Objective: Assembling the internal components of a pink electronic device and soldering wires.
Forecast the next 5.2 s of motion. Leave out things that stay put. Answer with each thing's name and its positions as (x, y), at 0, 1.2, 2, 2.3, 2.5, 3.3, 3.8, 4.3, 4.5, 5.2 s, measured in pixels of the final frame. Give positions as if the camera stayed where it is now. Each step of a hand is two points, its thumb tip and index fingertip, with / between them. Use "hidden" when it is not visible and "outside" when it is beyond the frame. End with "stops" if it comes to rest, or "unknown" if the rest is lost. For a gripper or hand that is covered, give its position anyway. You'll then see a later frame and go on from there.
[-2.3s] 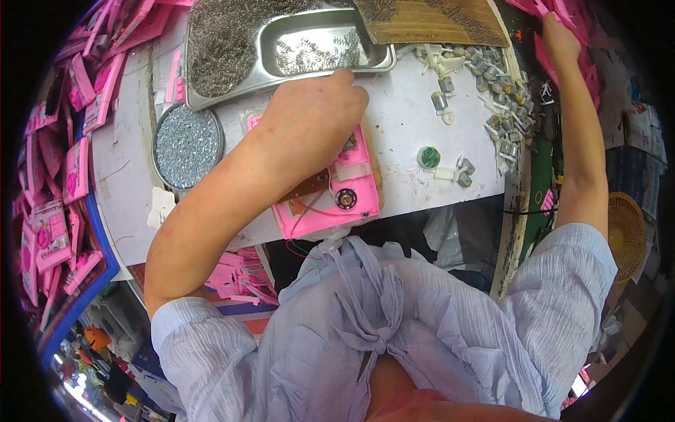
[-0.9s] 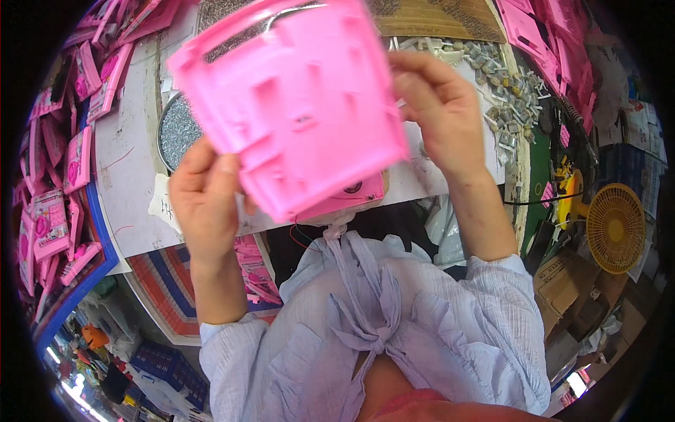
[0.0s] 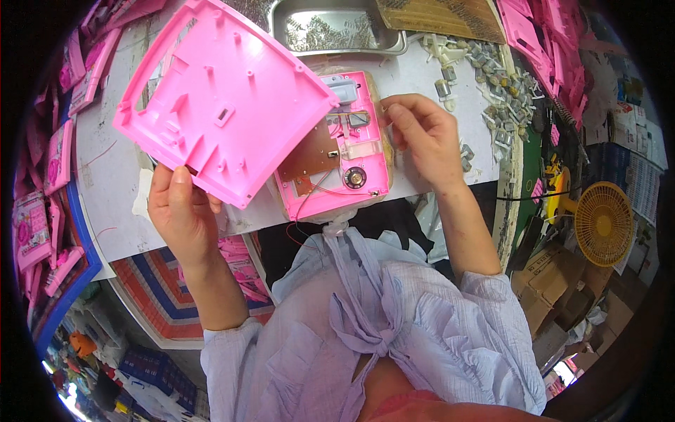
pink plastic back cover: (224, 100) (263, 76) (253, 84) (242, 95) (236, 99) (229, 103) (288, 96) (303, 68) (326, 105) (322, 145)
left hand: (176, 169)/(183, 136) (203, 117)/(227, 105) (195, 127)/(217, 112) (184, 136)/(201, 118) (182, 142)/(198, 121) (179, 154)/(193, 137) (204, 141)/(226, 115) (269, 81)/(262, 22) (301, 151)/(268, 94) (296, 179)/(262, 135)
right hand: (390, 110)/(382, 113) (374, 120)/(378, 112) (368, 115)/(382, 106) (365, 112)/(381, 108) (380, 111)/(380, 114) (372, 113)/(374, 115) (432, 58)/(379, 55) (427, 107)/(418, 13) (402, 155)/(414, 84) (371, 170)/(362, 129)

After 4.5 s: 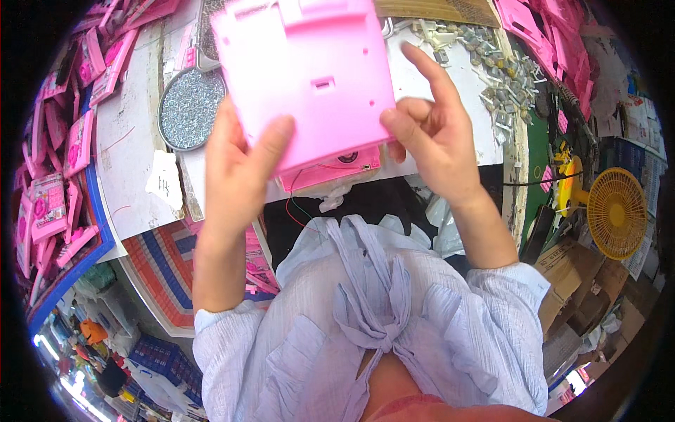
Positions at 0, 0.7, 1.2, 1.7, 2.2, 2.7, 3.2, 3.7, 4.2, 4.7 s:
pink plastic back cover: (306, 76) (316, 121) stops
left hand: (286, 116)/(262, 74) (293, 154)/(263, 115) (293, 158)/(270, 124) (293, 169)/(273, 120) (200, 106)/(194, 110) (185, 108)/(183, 108) (193, 117)/(194, 114) (244, 109)/(247, 103) (263, 100)/(259, 111) (263, 100)/(260, 98)
right hand: (383, 120)/(396, 60) (366, 146)/(355, 108) (365, 164)/(348, 112) (366, 152)/(352, 109) (225, 90)/(221, 83) (192, 80)/(197, 73) (324, 29)/(329, 27) (346, 59)/(348, 55) (227, 81)/(219, 72) (210, 85)/(208, 83)

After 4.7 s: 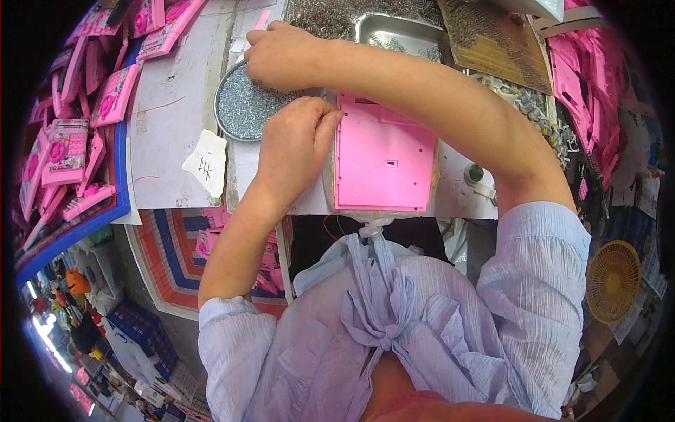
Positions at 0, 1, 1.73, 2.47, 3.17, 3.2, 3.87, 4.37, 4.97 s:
left hand: (335, 116)/(331, 112) (338, 123)/(332, 112) (261, 105)/(255, 105) (405, 156)/(412, 146) (403, 223)/(419, 215) (400, 226)/(417, 221) (323, 185)/(321, 187) (326, 195)/(320, 199) (389, 198)/(392, 189)
right hand: (275, 80)/(272, 77) (449, 134)/(446, 129) (440, 154)/(438, 146) (453, 173)/(449, 165) (424, 220)/(419, 218) (423, 223)/(418, 222) (425, 187)/(427, 176) (424, 186)/(425, 164) (527, 114)/(476, 41)

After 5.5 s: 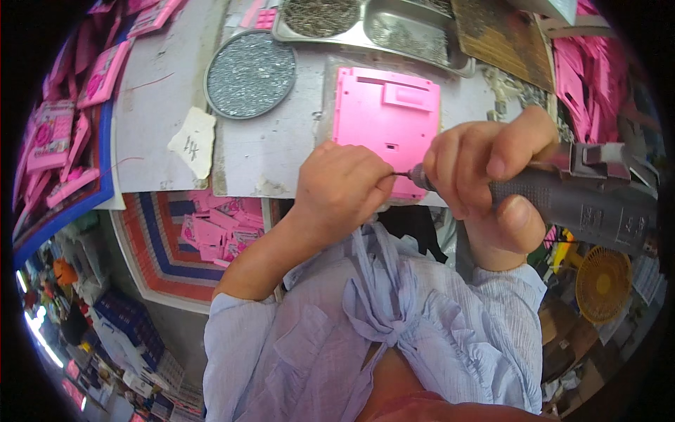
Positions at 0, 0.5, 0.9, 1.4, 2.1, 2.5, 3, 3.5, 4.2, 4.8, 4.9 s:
gray electric screwdriver: (548, 198) (566, 206) (549, 245) (539, 250) (528, 245) (543, 175) (557, 81) (533, 61) (525, 133) (459, 8) (447, 7)
left hand: (390, 182)/(387, 174) (254, 75)/(244, 72) (237, 59)/(224, 73) (360, 161)/(354, 149) (385, 171)/(377, 163) (382, 173)/(374, 166) (385, 177)/(374, 171) (387, 178)/(377, 172) (370, 168)/(361, 160) (361, 168)/(353, 170) (362, 170)/(353, 173)
right hand: (524, 216)/(510, 151) (544, 218)/(536, 168) (509, 253)/(506, 207) (486, 253)/(492, 216) (437, 214)/(462, 204) (457, 150)/(480, 144) (476, 57)/(492, 69) (453, 57)/(467, 55) (513, 204)/(485, 142) (366, 15)/(385, 22) (345, 23)/(373, 30)

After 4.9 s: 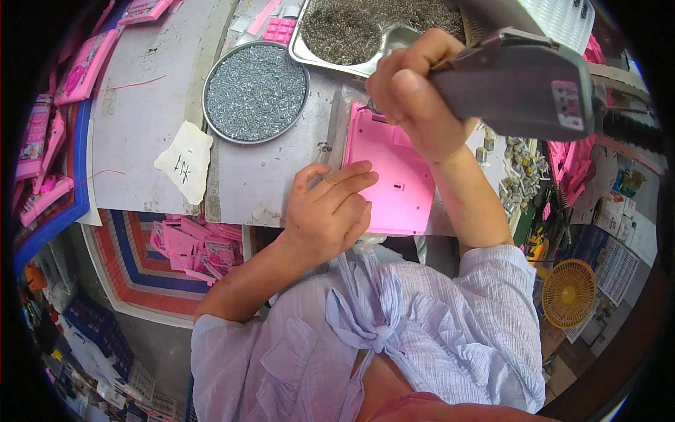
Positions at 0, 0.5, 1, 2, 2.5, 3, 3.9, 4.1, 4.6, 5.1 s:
pink plastic back cover: (392, 172) (392, 172) (392, 172) (392, 172) (392, 172) (392, 172) (392, 172) (392, 172) (389, 176) (219, 256)
pink device body with circuit board and speaker: hidden hidden hidden hidden hidden hidden hidden hidden (376, 223) (221, 260)
gray electric screwdriver: (501, 90) (497, 126) (534, 245) (470, 225) (517, 298) (467, 302) (561, 211) (550, 197) (571, 268) (578, 189)
left hand: (364, 205)/(357, 208) (366, 202)/(359, 204) (353, 193)/(353, 187) (261, 110)/(253, 106) (347, 217)/(351, 208) (332, 210)/(363, 163) (389, 187)/(410, 172) unknown
right hand: (401, 78)/(419, 86) (361, 122)/(400, 114) (491, 286)/(471, 211) (354, 245)/(379, 219) (470, 341)/(465, 268) (371, 303)/(395, 271) (524, 189)/(520, 181) (506, 188)/(505, 182) (547, 269)/(545, 238) (563, 197)/(553, 166)

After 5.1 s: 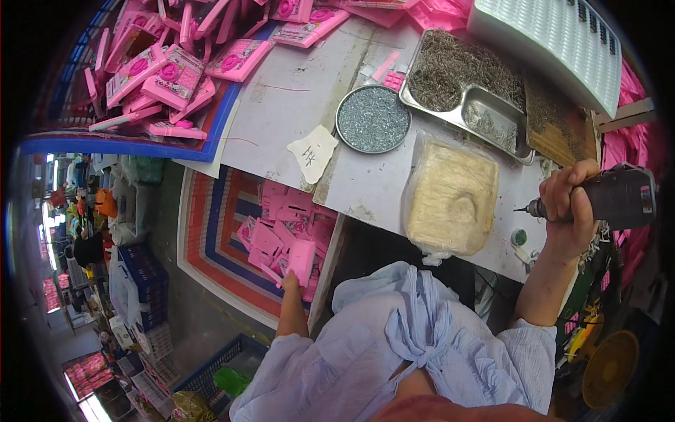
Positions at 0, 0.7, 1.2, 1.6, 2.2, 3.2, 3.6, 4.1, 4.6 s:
gray electric screwdriver: (601, 198) (604, 123) stops
pink device body with circuit board and black compartment: (310, 27) (317, 26) (440, 151) (457, 212) (456, 196) (455, 195) (450, 196) (450, 195) (441, 198)
left hand: (279, 257)/(271, 262) (307, 44)/(305, 28) (339, 142)/(367, 139) (450, 155)/(450, 145) (452, 220)/(466, 188) (428, 260)/(441, 253) (401, 267)/(403, 260) (407, 241)/(409, 230) (397, 245)/(405, 234)
right hand: (580, 196)/(574, 177) (579, 205)/(606, 171) (494, 171)/(449, 158) (489, 209)/(477, 174) (486, 224)/(487, 198) (448, 250)/(446, 231) (418, 250)/(422, 233) (480, 219)/(483, 207) (590, 32)/(590, 27)

